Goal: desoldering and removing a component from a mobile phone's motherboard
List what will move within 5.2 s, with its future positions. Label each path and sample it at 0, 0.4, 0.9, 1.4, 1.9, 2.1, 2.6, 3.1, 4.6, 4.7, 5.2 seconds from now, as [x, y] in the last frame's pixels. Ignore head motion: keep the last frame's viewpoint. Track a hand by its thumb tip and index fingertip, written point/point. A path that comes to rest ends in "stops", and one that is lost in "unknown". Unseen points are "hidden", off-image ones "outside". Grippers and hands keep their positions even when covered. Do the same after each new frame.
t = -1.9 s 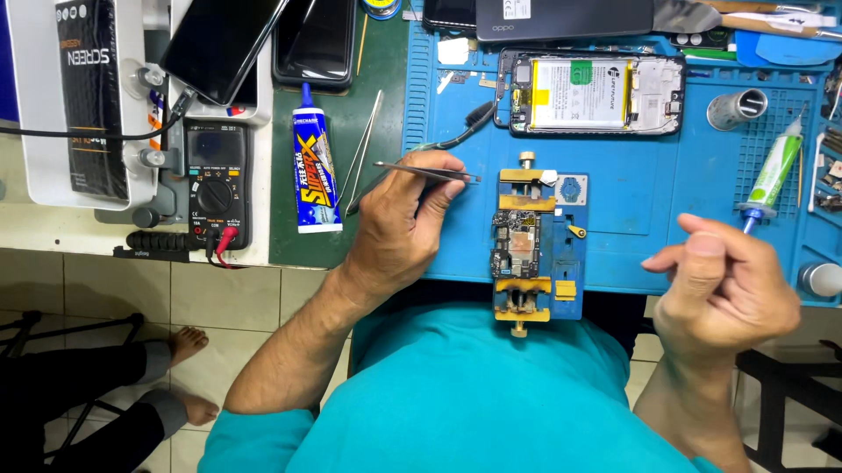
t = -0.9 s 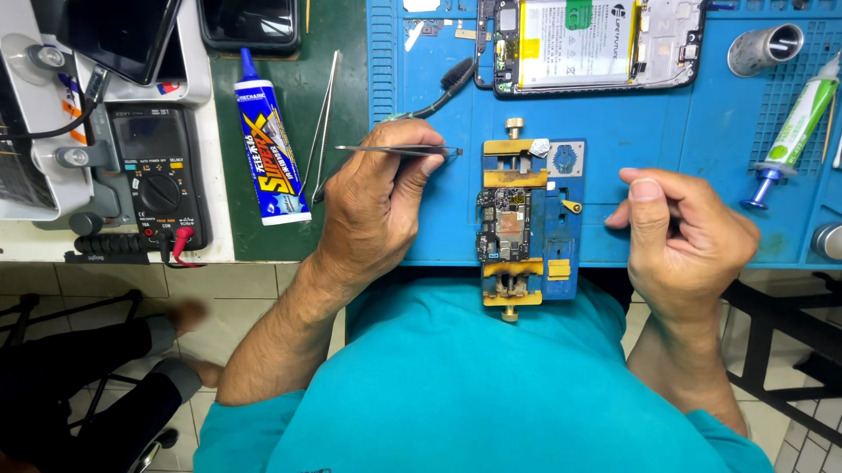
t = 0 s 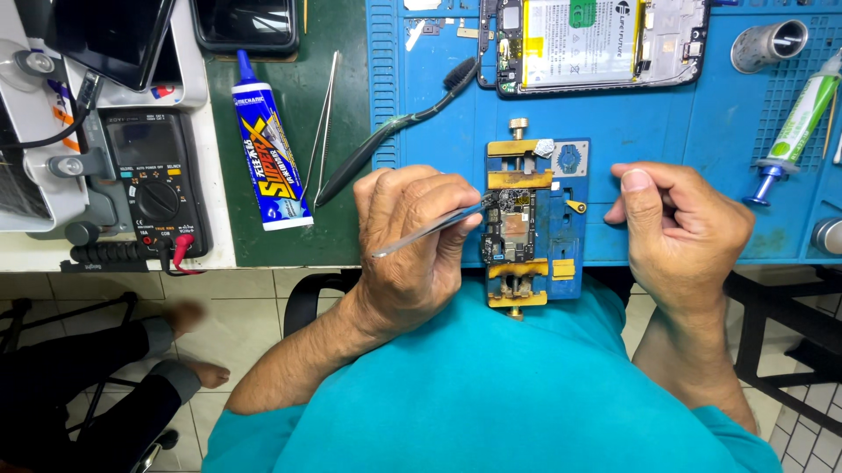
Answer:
metal precision tweezers: [428, 229] [434, 222] [370, 82] outside outside outside outside [405, 188] [435, 221] [436, 221] [420, 232]
left hand: [471, 217]/[472, 194] [477, 211]/[479, 193] [371, 76]/[400, 85] outside outside outside outside [478, 203]/[477, 182] [476, 210]/[478, 192] [478, 212]/[483, 190] [475, 217]/[475, 199]
right hand: [635, 169]/[621, 170] [633, 168]/[620, 169] [634, 178]/[622, 174] [633, 177]/[621, 171] [634, 177]/[624, 171] [634, 177]/[624, 171] [637, 178]/[626, 172] [638, 172]/[624, 173] [643, 170]/[627, 174] [649, 174]/[630, 178] outside

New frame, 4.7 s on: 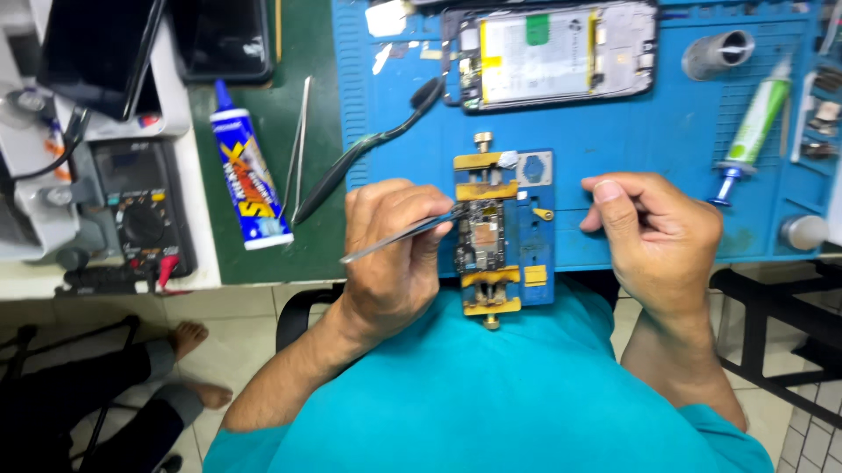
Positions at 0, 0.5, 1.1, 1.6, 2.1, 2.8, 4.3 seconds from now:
metal precision tweezers: [401, 235] [386, 246] [386, 254] [388, 250] [392, 252] [382, 245] [380, 243]
green-labelled flux syringe with blue plunger: [755, 126] [755, 126] [755, 126] [755, 126] [759, 121] [753, 110] [516, 187]
left hand: [439, 225]/[445, 204] [437, 229]/[437, 213] [409, 253]/[409, 228] [433, 246]/[433, 222] [434, 240]/[434, 219] [423, 237]/[426, 217] [420, 237]/[423, 214]
right hand: [606, 182]/[591, 186] outside [495, 95]/[478, 64] [765, 96]/[729, 54] [725, 167]/[737, 131] outside/[755, 75] [582, 112]/[518, 147]

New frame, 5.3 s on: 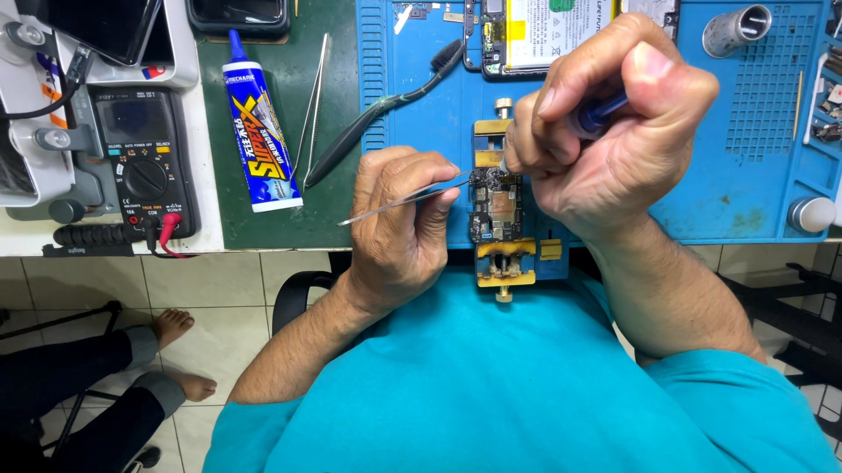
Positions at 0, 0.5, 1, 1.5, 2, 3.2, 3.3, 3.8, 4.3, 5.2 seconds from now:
metal precision tweezers: [407, 200] [407, 199] [428, 201] [439, 201] [437, 201] [437, 203] [438, 203] [439, 202] [439, 204] [438, 197]
green-labelled flux syringe with blue plunger: [574, 129] [572, 132] [577, 132] [587, 129] [594, 127] [592, 130] [593, 129] [598, 127] [617, 119] [794, 91]
left hand: [451, 193]/[451, 173] [450, 193]/[453, 173] [466, 196]/[468, 173] [473, 192]/[475, 169] stops
right hand: [638, 52]/[562, 102] [626, 72]/[557, 118] [636, 75]/[560, 121] [649, 61]/[573, 107] [664, 53]/[586, 101] [655, 71]/[577, 117] [659, 64]/[581, 109] [672, 58]/[598, 103] [705, 44]/[619, 90] outside/[830, 84]

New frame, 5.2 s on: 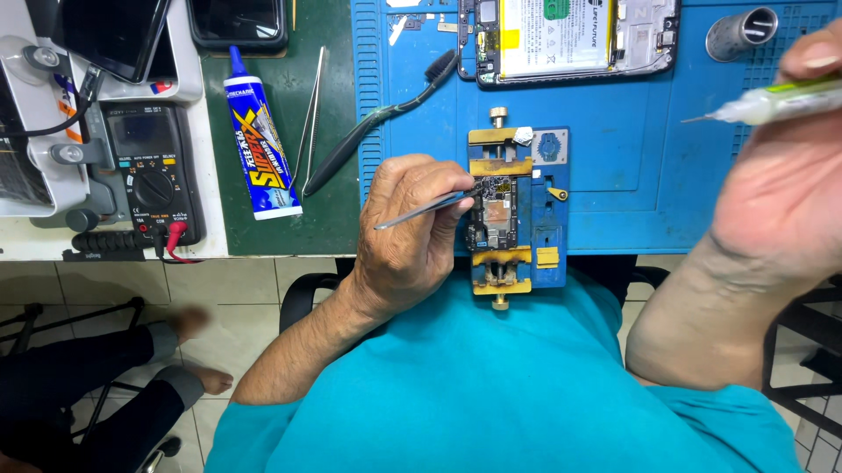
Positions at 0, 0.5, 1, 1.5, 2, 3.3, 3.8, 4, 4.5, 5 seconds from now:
green-labelled flux syringe with blue plunger: [793, 100] outside outside [804, 101] [800, 106] [791, 94] stops

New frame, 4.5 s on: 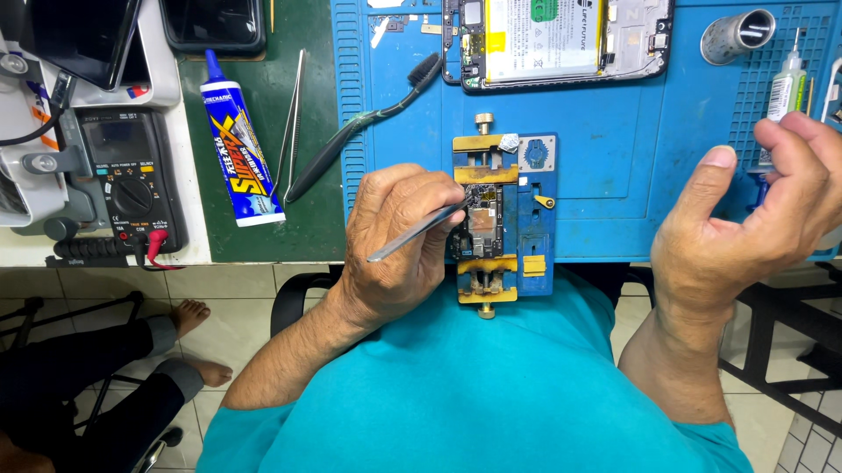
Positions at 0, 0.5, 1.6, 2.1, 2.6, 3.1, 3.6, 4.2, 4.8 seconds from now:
metal precision tweezers: [416, 231] [416, 230] [398, 216] [400, 218] stops
left hand: [451, 212]/[455, 191] [451, 212]/[455, 191] [440, 207]/[444, 187] stops

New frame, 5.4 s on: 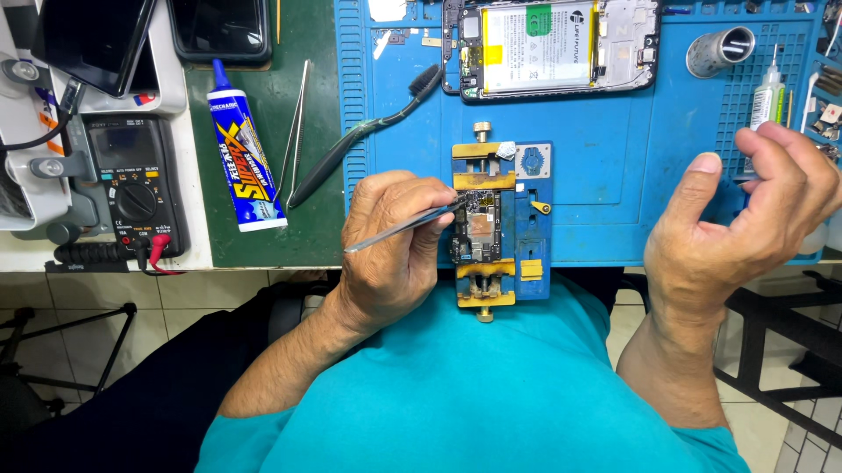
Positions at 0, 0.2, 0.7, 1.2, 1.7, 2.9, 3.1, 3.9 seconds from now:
metal precision tweezers: [404, 226] [397, 227] [379, 223] [395, 230] [398, 226] stops
left hand: [440, 215]/[446, 194] [438, 215]/[444, 195] [424, 211]/[428, 191] [436, 213]/[443, 196] stops

